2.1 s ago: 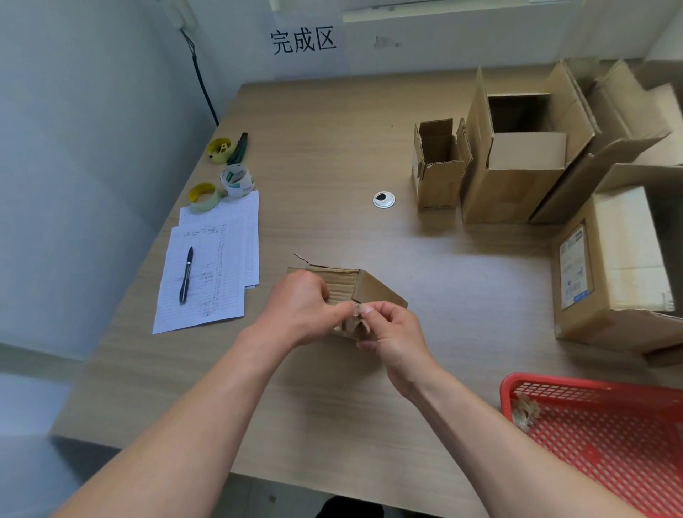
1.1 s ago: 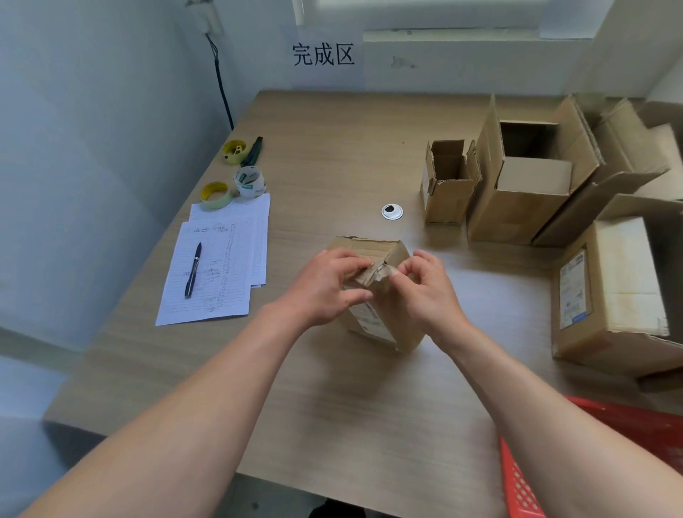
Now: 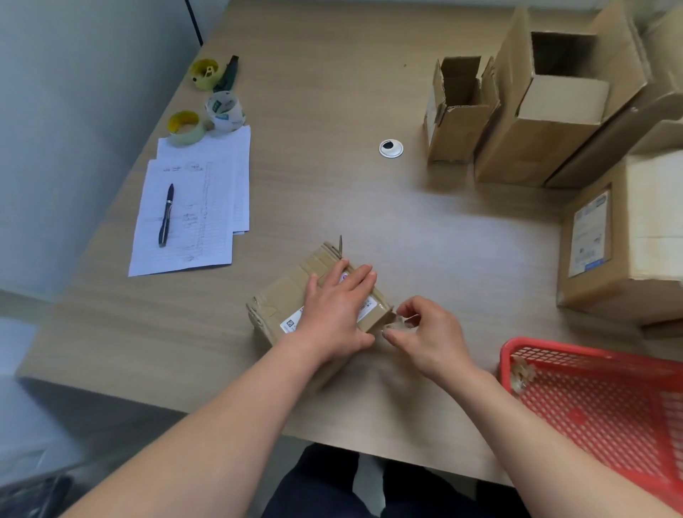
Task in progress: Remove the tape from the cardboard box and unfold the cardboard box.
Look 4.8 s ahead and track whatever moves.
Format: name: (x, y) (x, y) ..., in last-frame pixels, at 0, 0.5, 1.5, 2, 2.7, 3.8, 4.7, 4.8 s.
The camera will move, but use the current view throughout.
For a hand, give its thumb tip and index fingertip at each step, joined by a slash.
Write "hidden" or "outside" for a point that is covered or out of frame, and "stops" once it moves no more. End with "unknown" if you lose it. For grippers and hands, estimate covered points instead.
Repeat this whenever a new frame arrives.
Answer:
small cardboard box with shipping label: (318, 312) (322, 313) (325, 315) (336, 312) (356, 315) (376, 308) (386, 303) (391, 304)
crumpled strip of packing tape: (397, 323) (396, 318) (402, 319) (396, 275) (397, 249) (392, 244) (391, 294) (391, 291)
left hand: (373, 333)/(372, 267) (373, 334)/(377, 268) (379, 328)/(377, 264) (382, 294)/(372, 244) (375, 275)/(368, 243) (330, 274)/(352, 238) (392, 343)/(363, 258) (389, 340)/(362, 260)
right hand: (384, 332)/(398, 318) (397, 319)/(405, 324) (394, 323)/(410, 327) (396, 278)/(399, 281) (399, 247)/(408, 261) (397, 234)/(398, 241) (375, 305)/(404, 291) (379, 305)/(406, 292)

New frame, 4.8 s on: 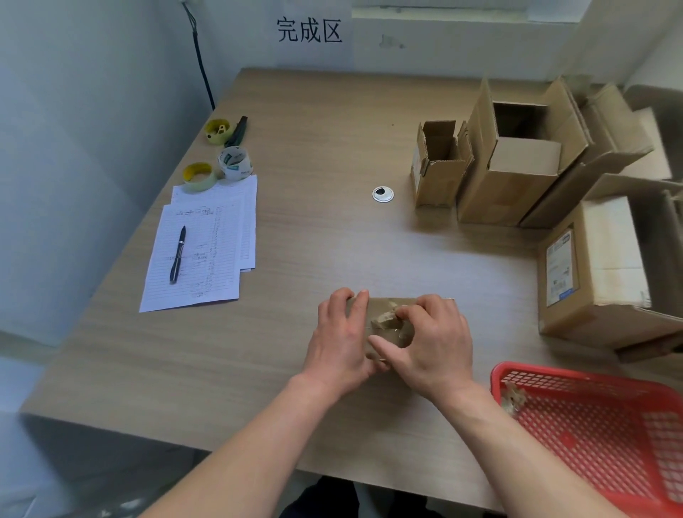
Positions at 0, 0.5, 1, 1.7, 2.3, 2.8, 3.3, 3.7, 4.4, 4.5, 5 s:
small cardboard box with shipping label: (388, 331) (403, 326) (395, 338) (392, 341) (393, 342) (391, 336) (393, 338) stops
crumpled strip of packing tape: (388, 319) (463, 303) (439, 316) (449, 329) (444, 331) (454, 326) (448, 318) (440, 321) (460, 326) (462, 325) (454, 335)
left hand: (388, 365)/(361, 293) (393, 355)/(361, 284) (391, 362)/(361, 297) (379, 360)/(357, 294) (383, 361)/(359, 298) (381, 344)/(354, 290) (384, 354)/(357, 300) (383, 357)/(357, 300) (378, 358)/(360, 294) (379, 358)/(360, 293) (384, 359)/(362, 296)
right hand: (378, 332)/(401, 320) (471, 301)/(471, 302) (416, 323)/(447, 322) (461, 317)/(462, 328) (438, 326)/(454, 346) (449, 331)/(450, 336) (424, 312)/(446, 330) (444, 322)/(454, 329) (450, 324)/(441, 340) (452, 322)/(442, 331) (446, 328)/(453, 347)

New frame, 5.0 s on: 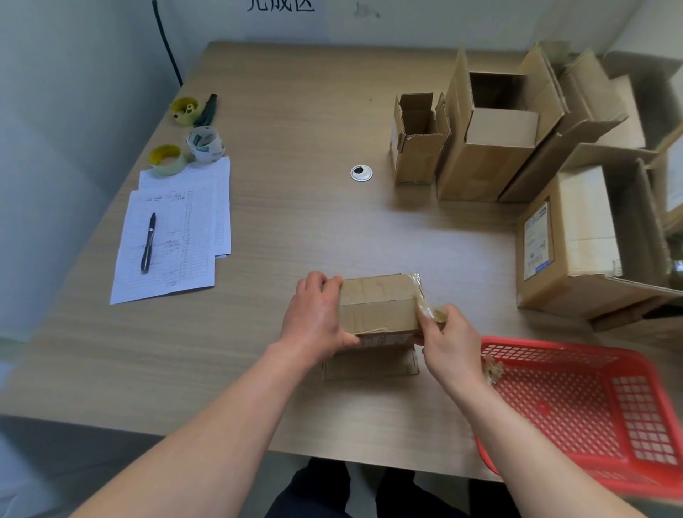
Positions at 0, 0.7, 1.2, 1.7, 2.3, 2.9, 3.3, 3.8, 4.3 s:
small cardboard box with shipping label: (374, 320) (369, 316) (362, 313) (338, 322) (361, 294) (372, 296) (371, 297) stops
crumpled strip of packing tape: (431, 312) (475, 323) (413, 311) (408, 336) (413, 346) (411, 344) (417, 343) stops
left hand: (362, 339)/(338, 277) (359, 326)/(334, 265) (351, 316)/(336, 267) (343, 292)/(344, 252) (401, 330)/(388, 258) (413, 331)/(401, 265) (412, 332)/(398, 267) (412, 336)/(395, 278) (403, 351)/(393, 288)
right hand: (423, 305)/(430, 324) (474, 316)/(490, 320) (416, 307)/(441, 314) (405, 321)/(390, 299) (414, 334)/(420, 334) (419, 331)/(421, 326) (428, 323)/(432, 331) (430, 337)/(434, 335) (426, 333)/(432, 334)

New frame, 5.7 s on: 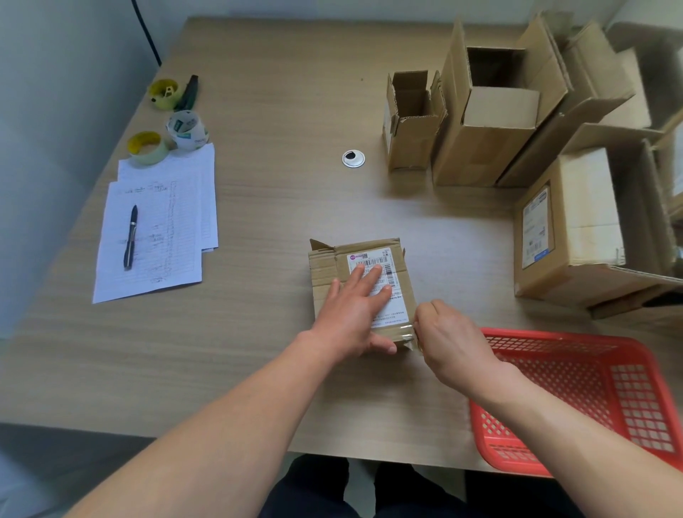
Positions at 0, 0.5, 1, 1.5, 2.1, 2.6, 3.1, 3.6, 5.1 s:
small cardboard box with shipping label: (363, 294) (365, 296) (364, 295) (366, 295) (364, 280) (339, 299) (335, 321) stops
crumpled strip of packing tape: (413, 336) (420, 345) (407, 340) (416, 343) (431, 335) (404, 287) (413, 309) (399, 315) (395, 292)
left hand: (398, 347)/(389, 282) (397, 349)/(391, 283) (397, 348)/(391, 283) (396, 348)/(391, 284) (391, 334)/(383, 263) (355, 328)/(339, 290) (360, 360)/(344, 319) (365, 353)/(345, 318) (359, 357)/(346, 321)
right hand: (424, 325)/(421, 322) (418, 329)/(424, 332) (418, 345)/(425, 340) (418, 318)/(426, 343) (429, 326)/(447, 327) (397, 270)/(417, 277) (423, 282)/(416, 299) (405, 325)/(408, 320) (390, 265)/(387, 275)

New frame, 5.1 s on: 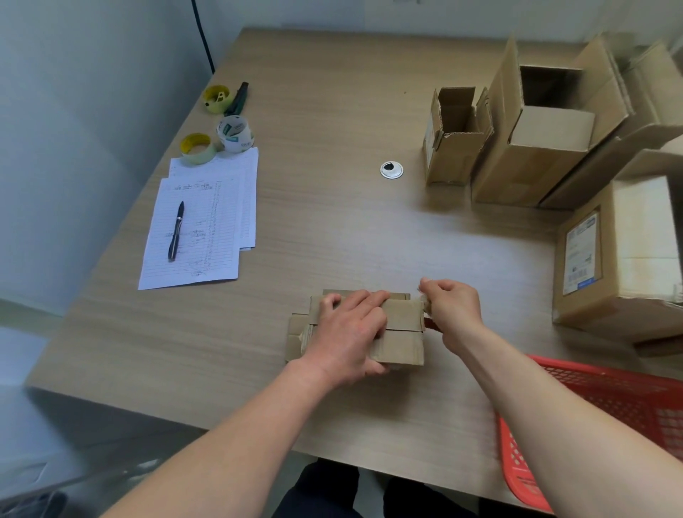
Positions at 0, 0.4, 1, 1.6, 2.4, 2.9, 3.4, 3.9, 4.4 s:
small cardboard box with shipping label: (365, 329) (376, 326) (401, 327) (422, 364) (424, 371) stops
crumpled strip of packing tape: (427, 308) (439, 316) (499, 337) (559, 398) (526, 395) (520, 392) (536, 405) (530, 402) (511, 397)
left hand: (386, 369)/(376, 332) (393, 368)/(387, 331) (417, 365)/(414, 327) (443, 409)/(434, 371) (453, 415)/(434, 375) (453, 414)/(435, 374) (439, 412)/(434, 374) stops
right hand: (423, 280)/(420, 289) (432, 293)/(442, 305) (513, 326)/(505, 323) (553, 397)/(542, 380) (513, 396)/(525, 386) (516, 385)/(520, 393) (549, 392)/(546, 399) (538, 396)/(553, 385) (512, 393)/(512, 396)

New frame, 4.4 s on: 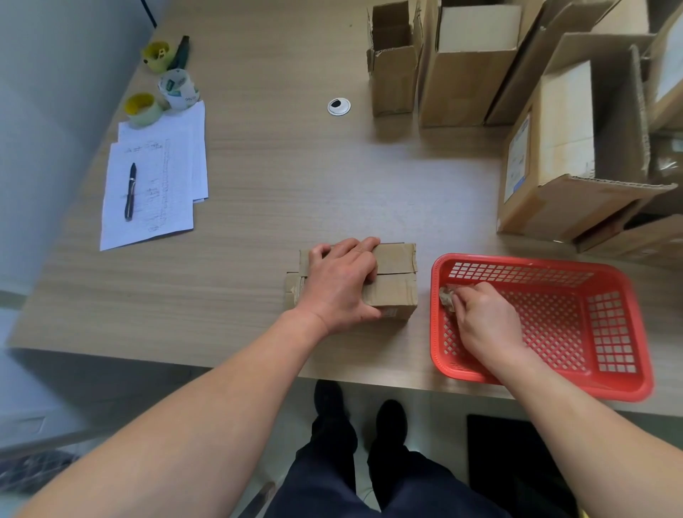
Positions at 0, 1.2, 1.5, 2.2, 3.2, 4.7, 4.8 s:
small cardboard box with shipping label: (357, 281) (356, 281) (355, 281) (355, 282) (354, 283) (274, 289) (277, 289)
crumpled strip of packing tape: (449, 298) (457, 302) (442, 308) (454, 301) (458, 338) hidden hidden
left hand: (379, 314)/(366, 279) (383, 311)/(367, 278) (385, 310)/(368, 277) (382, 311)/(368, 277) (383, 311)/(368, 278) (261, 328)/(216, 265) (270, 336)/(212, 270)
right hand: (454, 297)/(455, 301) (478, 304)/(479, 302) (458, 314)/(458, 310) (470, 306)/(475, 299) (456, 271)/(456, 266) (292, 254)/(301, 243) (283, 269)/(310, 242)

